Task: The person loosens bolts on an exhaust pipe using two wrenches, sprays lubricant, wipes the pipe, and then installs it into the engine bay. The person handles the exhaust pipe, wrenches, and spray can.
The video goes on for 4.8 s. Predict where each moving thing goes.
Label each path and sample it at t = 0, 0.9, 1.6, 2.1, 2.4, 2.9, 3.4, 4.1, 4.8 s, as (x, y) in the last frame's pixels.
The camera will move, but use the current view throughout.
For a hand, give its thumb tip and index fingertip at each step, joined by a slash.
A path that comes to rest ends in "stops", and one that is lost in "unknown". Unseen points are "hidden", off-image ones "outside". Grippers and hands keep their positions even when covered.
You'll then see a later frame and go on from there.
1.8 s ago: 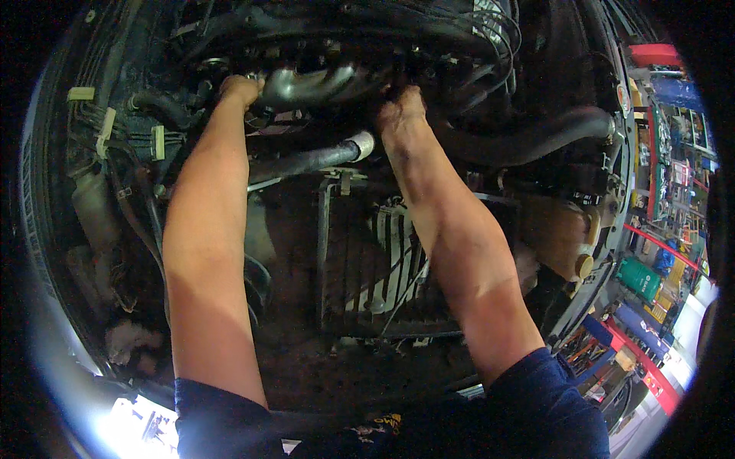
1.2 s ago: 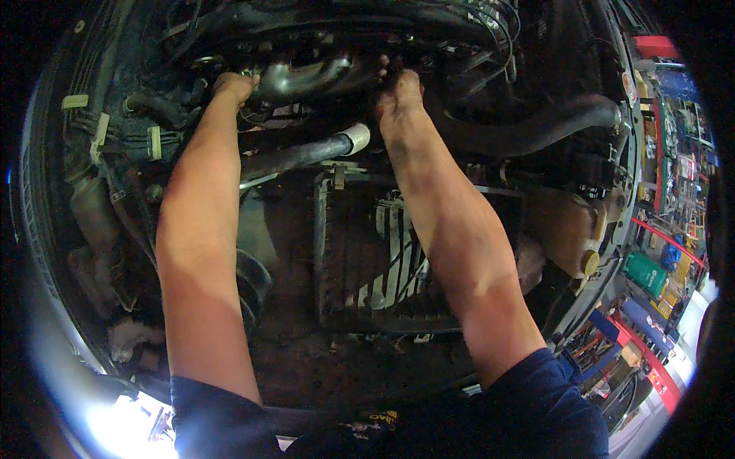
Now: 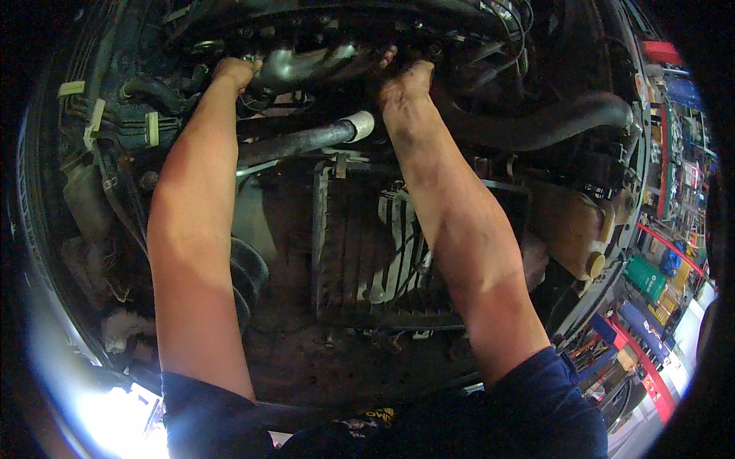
shiny metal exhaust manifold pipe: (318, 65) (319, 66) (320, 62) (324, 59) (325, 63) (306, 66) (303, 65) (315, 64) (315, 64)
left hand: (263, 64)/(246, 78) (263, 64)/(244, 78) (265, 61)/(247, 77) (264, 60)/(248, 70) (268, 57)/(246, 61) (326, 140)/(311, 128) (353, 204)/(352, 193) (355, 252)/(342, 238) (303, 169)/(293, 148)
right hand: (410, 39)/(398, 35) (395, 38)/(382, 33) (406, 38)/(399, 31) (403, 37)/(397, 28) (410, 39)/(399, 33) (399, 32)/(389, 27) (375, 44)/(369, 47) (403, 207)/(392, 195) (365, 202)/(377, 199)

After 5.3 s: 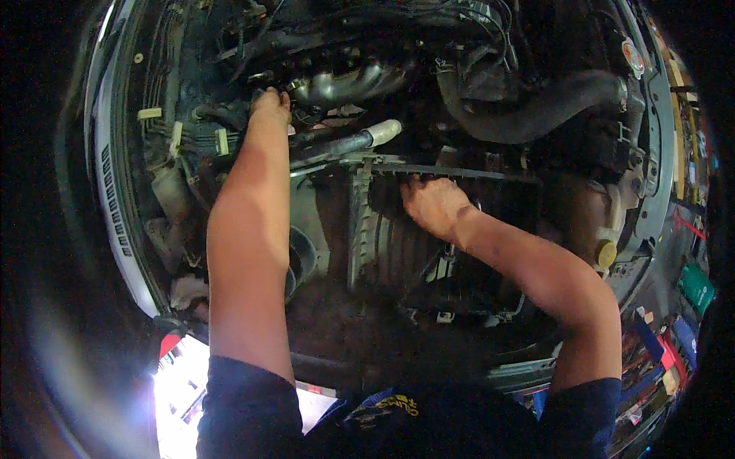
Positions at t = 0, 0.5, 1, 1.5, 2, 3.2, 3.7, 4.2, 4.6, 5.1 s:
left hand: (266, 87)/(270, 90) (288, 83)/(288, 80) (280, 77)/(282, 76) (300, 85)/(290, 79) (276, 70)/(283, 71) (296, 76)/(286, 86) (293, 75)/(289, 80) (286, 75)/(284, 79) (283, 76)/(281, 83) (281, 77)/(279, 85)
right hand: (415, 203)/(414, 196) (414, 159)/(413, 144) (358, 94)/(356, 89) (335, 79)/(341, 77) (338, 86)/(346, 82) (356, 82)/(360, 74) (359, 85)/(361, 81) (350, 82)/(347, 71) (354, 88)/(351, 79) (357, 87)/(352, 76)

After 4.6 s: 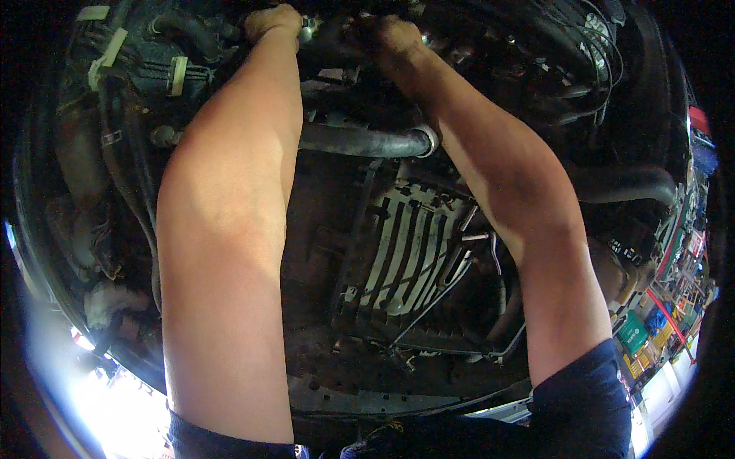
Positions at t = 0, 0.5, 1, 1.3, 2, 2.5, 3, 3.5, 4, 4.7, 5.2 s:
left hand: (279, 13)/(273, 20) (279, 12)/(271, 22) (284, 23)/(271, 20) (280, 19)/(272, 15) (282, 23)/(276, 21) (280, 15)/(280, 18) (282, 15)/(274, 23) (282, 36)/(272, 27) (282, 15)/(271, 21) (283, 28)/(272, 22) (283, 18)/(272, 20)
right hand: (367, 51)/(366, 40) (369, 51)/(366, 36) (359, 43)/(358, 27) (365, 38)/(359, 24) (349, 49)/(346, 35) (335, 47)/(331, 37) (347, 45)/(348, 37) (361, 47)/(356, 35) (349, 38)/(348, 30) (339, 47)/(334, 26) (344, 30)/(338, 26)

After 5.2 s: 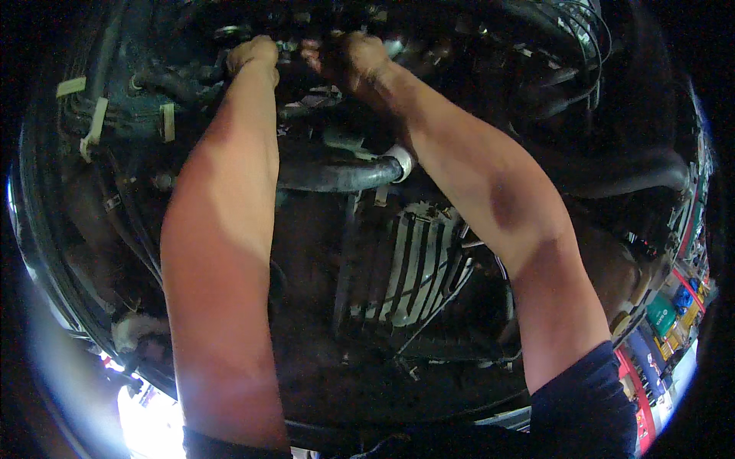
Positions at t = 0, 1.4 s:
shiny metal exhaust manifold pipe: (338, 59) (374, 55)
left hand: (265, 43)/(255, 46) (334, 32)/(329, 41)
right hand: (323, 46)/(318, 43) (531, 335)/(536, 315)

